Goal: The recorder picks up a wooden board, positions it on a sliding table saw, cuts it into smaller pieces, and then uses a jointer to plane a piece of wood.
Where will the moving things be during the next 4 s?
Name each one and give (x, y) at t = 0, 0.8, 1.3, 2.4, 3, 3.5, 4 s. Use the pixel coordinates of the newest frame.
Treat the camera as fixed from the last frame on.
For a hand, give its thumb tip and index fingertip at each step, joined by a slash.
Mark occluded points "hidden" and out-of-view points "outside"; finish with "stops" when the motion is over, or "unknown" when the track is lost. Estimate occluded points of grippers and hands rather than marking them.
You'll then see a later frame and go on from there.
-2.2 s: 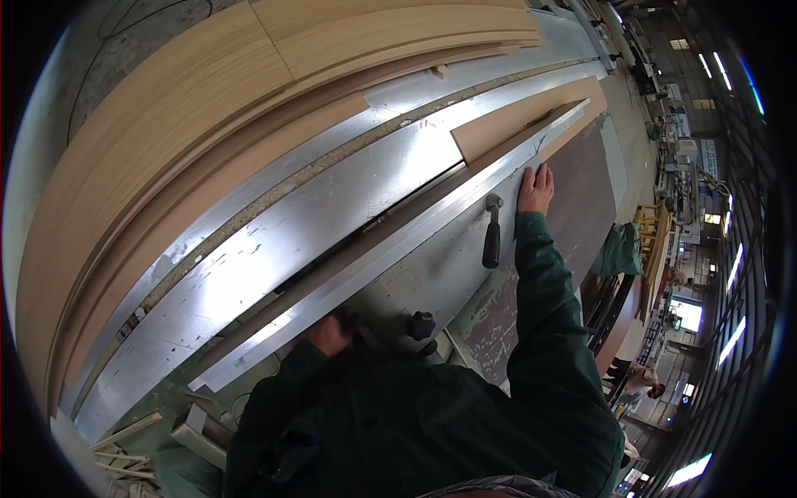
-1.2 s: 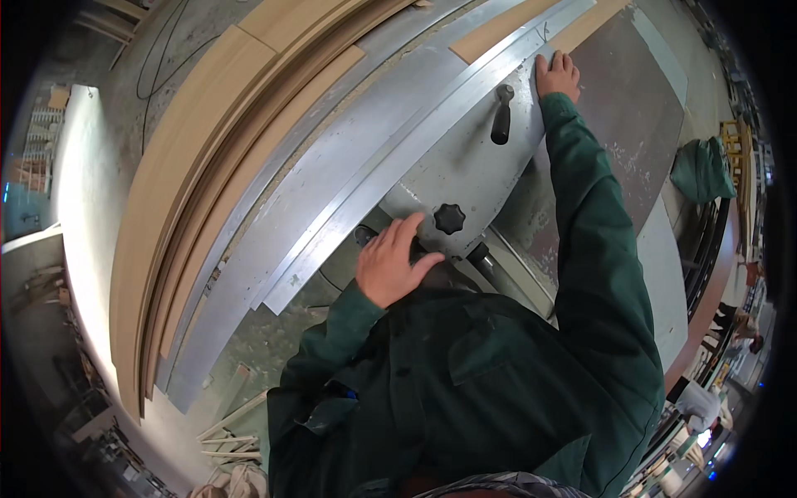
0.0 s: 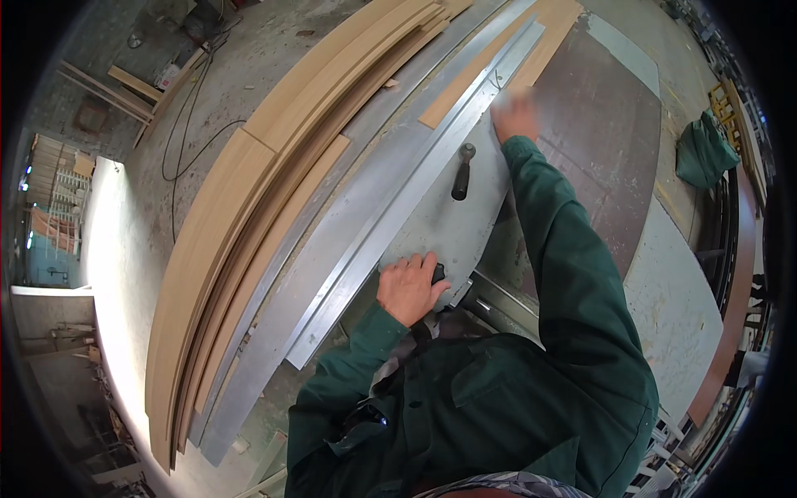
long aluminium rip fence: (411, 189) (402, 202) (422, 190) (405, 216) (376, 251) (386, 241) (397, 221)
black-handled fence clamp lever: (462, 178) (462, 178) (462, 178) (462, 178) (462, 178) (481, 160) (490, 162)
left hand: (441, 285)/(431, 259) (318, 322)/(313, 305) (323, 329)/(321, 307) (326, 320)/(319, 312) (301, 355)/(297, 349) (303, 354)/(297, 350) (279, 385)/(279, 368)
right hand: (497, 108)/(516, 95) (444, 155)/(439, 122) (539, 141)/(549, 108) (432, 152)/(463, 126) (405, 191)/(436, 161) (490, 156)/(506, 140) (447, 136)/(478, 125)

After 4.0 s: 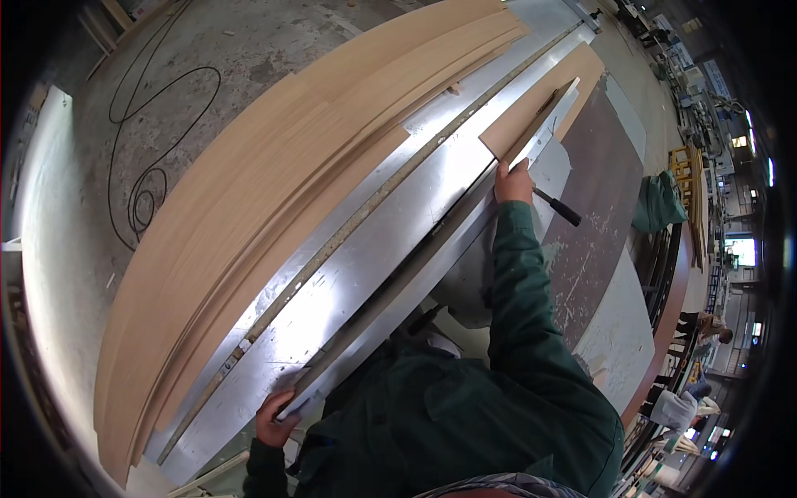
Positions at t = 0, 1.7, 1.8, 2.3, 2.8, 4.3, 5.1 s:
long aluminium rip fence: (455, 239) (449, 235) (454, 231) (419, 279) (444, 251) (462, 230) (454, 242)
black-handled fence clamp lever: (560, 208) (560, 208) (560, 208) (560, 208) (560, 208) (560, 208) (534, 212)
left hand: (292, 413)/(288, 392) (240, 402)/(259, 387) (236, 390)/(271, 393) (280, 410)/(303, 387) (326, 368)/(343, 356) (321, 357)/(342, 334) (352, 365)/(354, 340)
right hand: (501, 161)/(526, 158) (485, 163)/(513, 158) (493, 164)/(519, 160) (475, 188)/(505, 181) (512, 153)/(526, 151) (586, 199)/(579, 176) (563, 193)/(562, 179)

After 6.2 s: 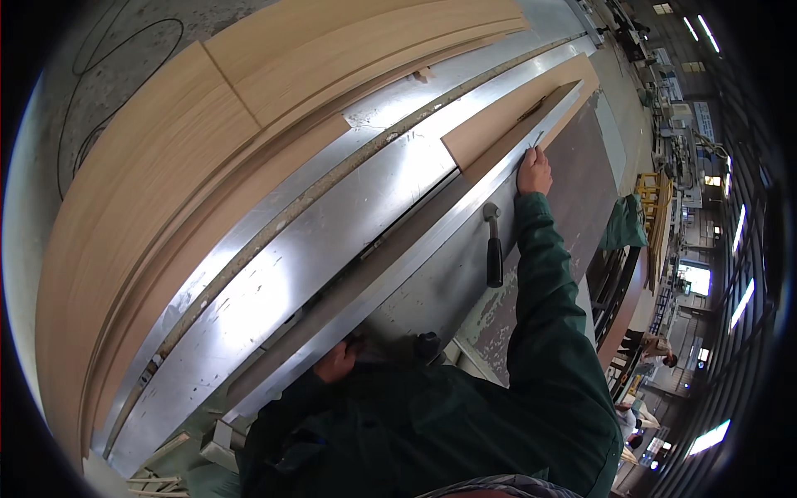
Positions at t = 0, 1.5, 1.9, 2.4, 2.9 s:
long aluminium rip fence: (408, 255) (401, 253) (406, 240) (387, 233) (364, 201)
left hand: (360, 345)/(360, 336) (376, 354)/(366, 351) (364, 349)/(356, 340) (369, 333)/(361, 325) (340, 337)/(326, 321)
right hand: (533, 150)/(538, 146) (532, 141)/(531, 150) (527, 141)/(526, 148) (528, 133)/(528, 141) (541, 116)/(538, 107)

